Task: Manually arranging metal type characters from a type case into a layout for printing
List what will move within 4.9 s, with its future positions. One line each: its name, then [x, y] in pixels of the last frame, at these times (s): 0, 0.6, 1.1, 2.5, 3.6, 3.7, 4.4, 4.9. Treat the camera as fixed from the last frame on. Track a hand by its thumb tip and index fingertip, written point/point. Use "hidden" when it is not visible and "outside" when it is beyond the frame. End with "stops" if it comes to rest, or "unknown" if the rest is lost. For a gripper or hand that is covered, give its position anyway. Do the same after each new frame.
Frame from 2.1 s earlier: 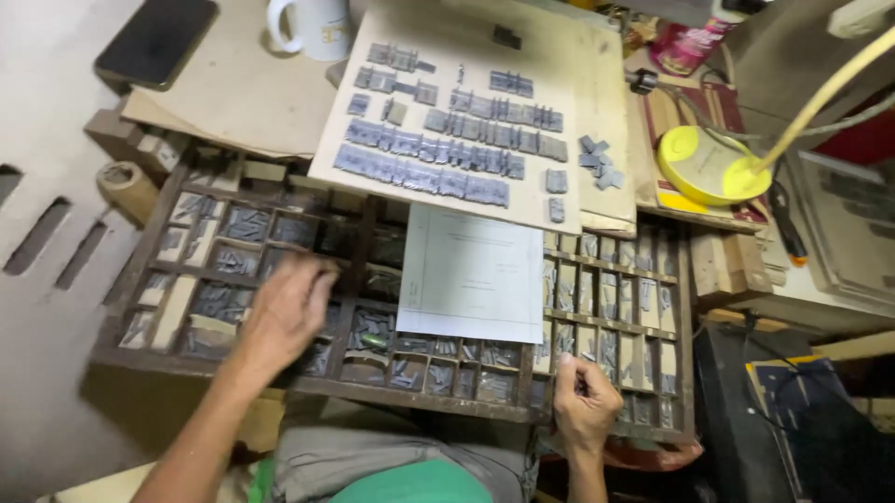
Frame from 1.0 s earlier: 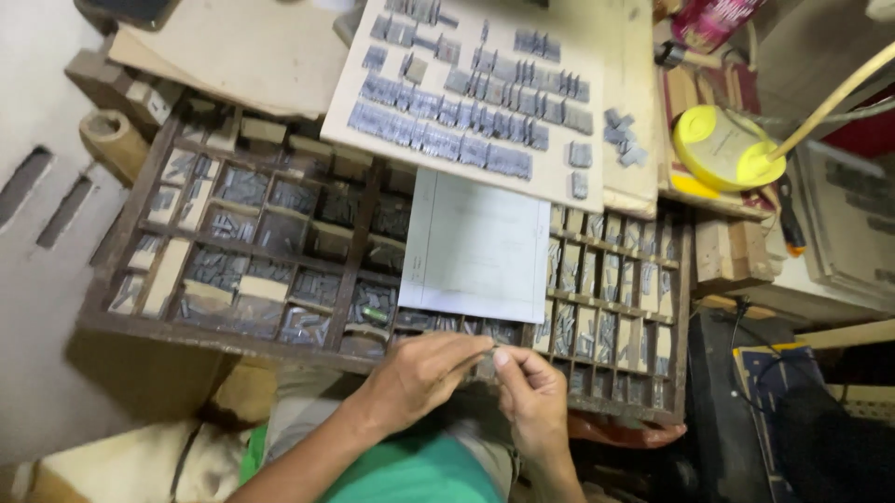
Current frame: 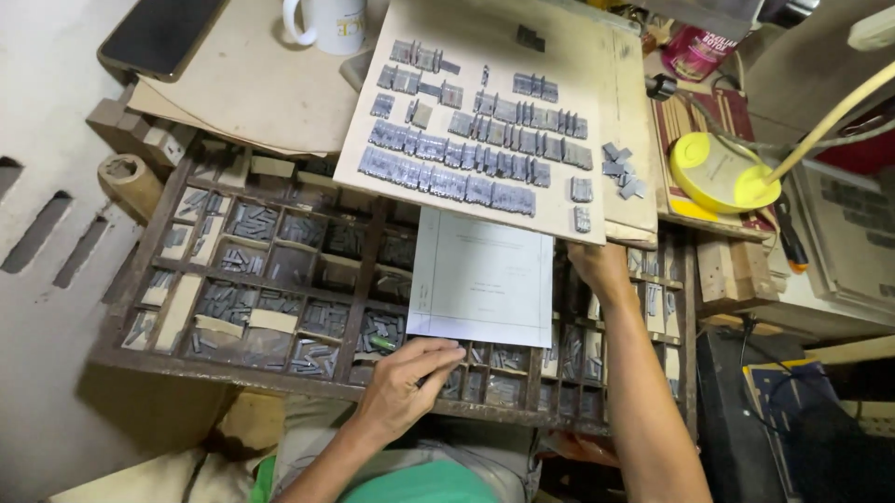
small bunch of metal type: [483, 374] [476, 370] [500, 381] [488, 365] [494, 376] [497, 378] [500, 389] [499, 392]
thin metal type piece: hidden [526, 369] [523, 382] [563, 355] [533, 378] [529, 377] [503, 388] [501, 391]
left hand: [453, 372]/[463, 351] [467, 388]/[480, 370] [491, 399]/[500, 372] [484, 381]/[486, 354] [496, 390]/[492, 361] [497, 395]/[494, 366] [491, 397]/[500, 381] [491, 399]/[495, 375]
right hand: [566, 242]/[575, 213] [534, 370]/[532, 356] [534, 391]/[528, 378] [570, 361]/[568, 347] [547, 383]/[537, 377] [545, 381]/[535, 378] [508, 394]/[496, 394] [510, 399]/[497, 388]

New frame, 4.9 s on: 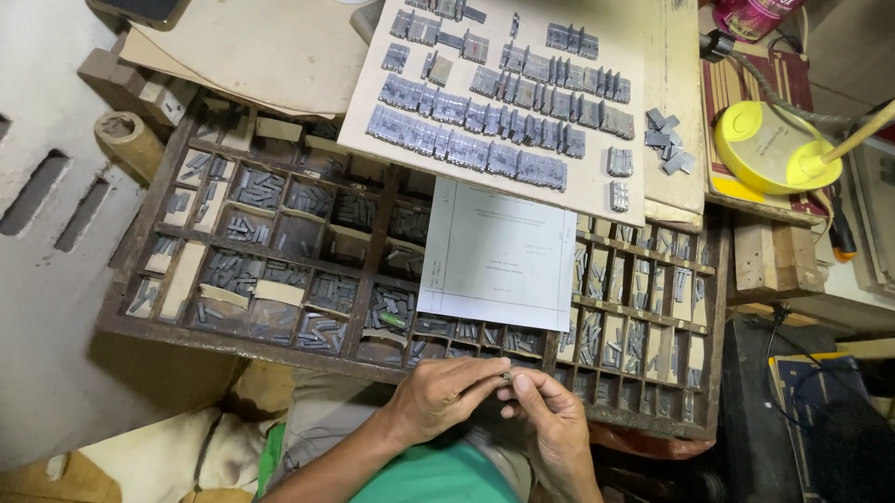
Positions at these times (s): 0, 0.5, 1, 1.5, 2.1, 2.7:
right hand: [519, 383]/[506, 371] [518, 382]/[503, 373] [513, 383]/[502, 372] [523, 378]/[504, 379] [707, 308]/[706, 283] [664, 333]/[665, 320]

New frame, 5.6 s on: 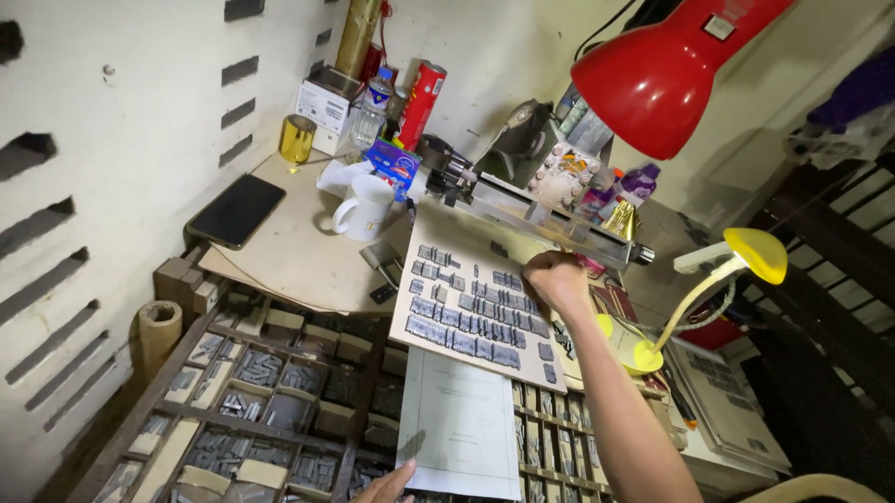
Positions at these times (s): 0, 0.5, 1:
right hand: [530, 277]/[526, 275] [513, 261]/[505, 259] [498, 246]/[497, 249]

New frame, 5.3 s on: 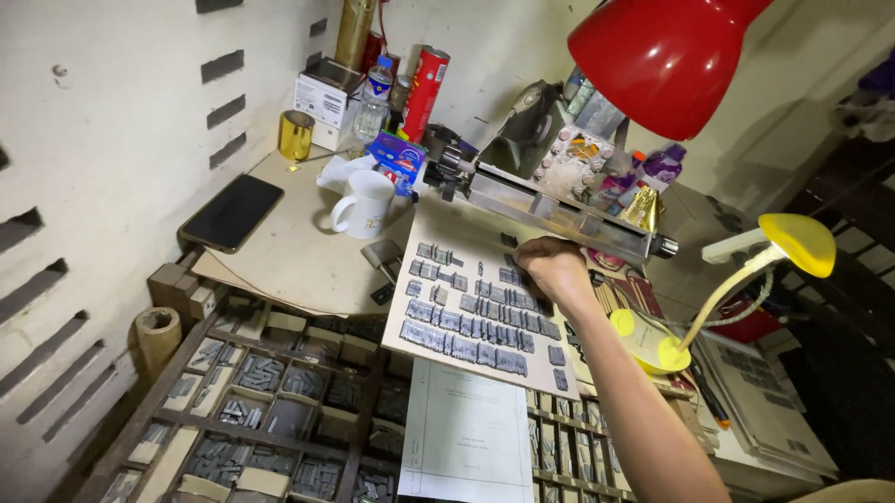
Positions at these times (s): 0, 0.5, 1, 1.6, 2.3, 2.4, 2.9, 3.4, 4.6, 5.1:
right hand: [512, 268]/[511, 259] [492, 269]/[503, 262] [490, 272]/[502, 266] [668, 389]/[670, 376] outside outside outside outside outside outside

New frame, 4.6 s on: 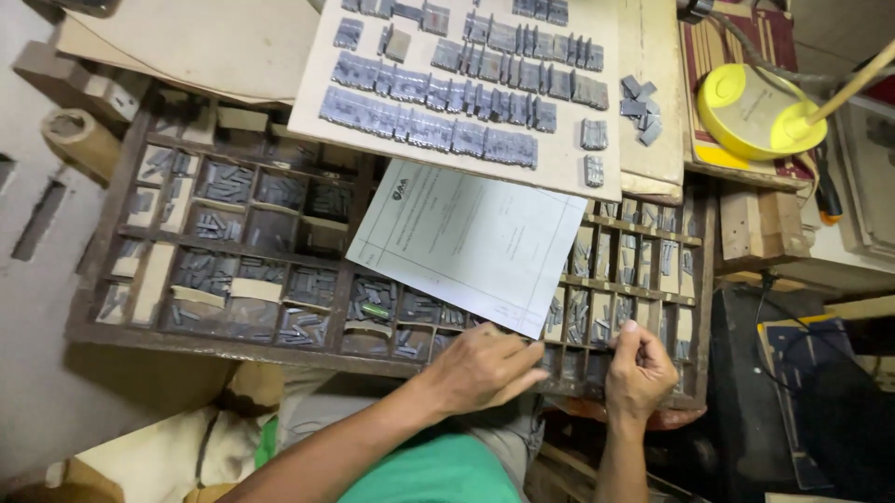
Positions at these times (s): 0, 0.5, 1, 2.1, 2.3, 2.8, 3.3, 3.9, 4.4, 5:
white printed paper sheet: [468, 240] [470, 246] [480, 246] [449, 241] stops
left hand: [538, 371]/[534, 353] [428, 335]/[425, 320] [420, 307]/[421, 272] [345, 293]/[362, 265] [366, 317]/[376, 296] [384, 326]/[381, 309] [388, 325]/[381, 316] [388, 331]/[378, 337] stops
right hand: [635, 325]/[617, 331] [624, 329]/[612, 337] [538, 322]/[552, 297] [602, 326]/[601, 314] [600, 326]/[600, 313] [599, 326]/[600, 313] [600, 325]/[602, 313] [618, 329]/[618, 318] stops

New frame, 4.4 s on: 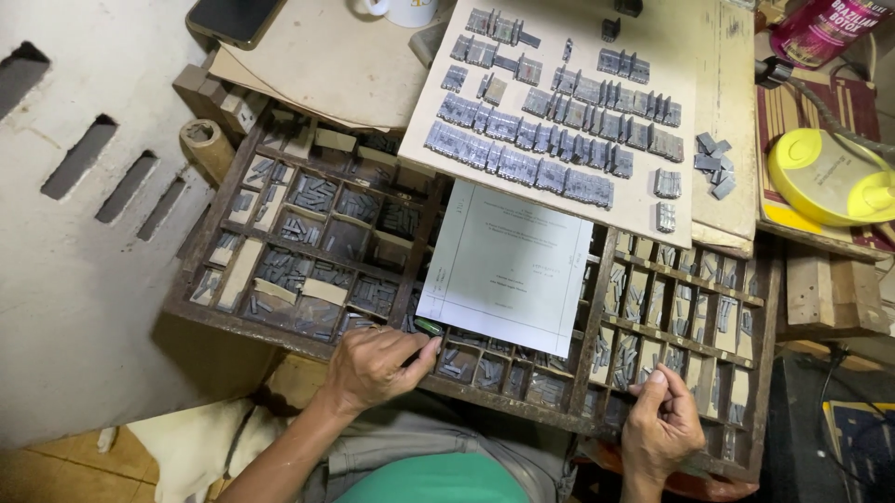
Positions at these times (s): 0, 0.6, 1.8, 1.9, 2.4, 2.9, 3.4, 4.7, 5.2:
white printed paper sheet: [506, 267] [506, 267] [506, 267] [506, 267] [511, 258] [493, 214] [505, 232] [497, 261] [497, 261]
left hand: [434, 342]/[424, 344] [434, 341]/[424, 344] [435, 336]/[420, 346] [434, 333]/[423, 341] [436, 290]/[450, 280] [423, 255]/[427, 252] [420, 258]/[437, 254] [494, 373]/[520, 364] [493, 378]/[515, 362]
right hand: [661, 375]/[661, 363] [659, 374]/[660, 363] [656, 374]/[655, 362] [657, 373]/[657, 362] [644, 370]/[643, 358] [509, 322]/[501, 308] [490, 297]/[489, 292] [639, 308]/[637, 285] [644, 323]/[642, 311]

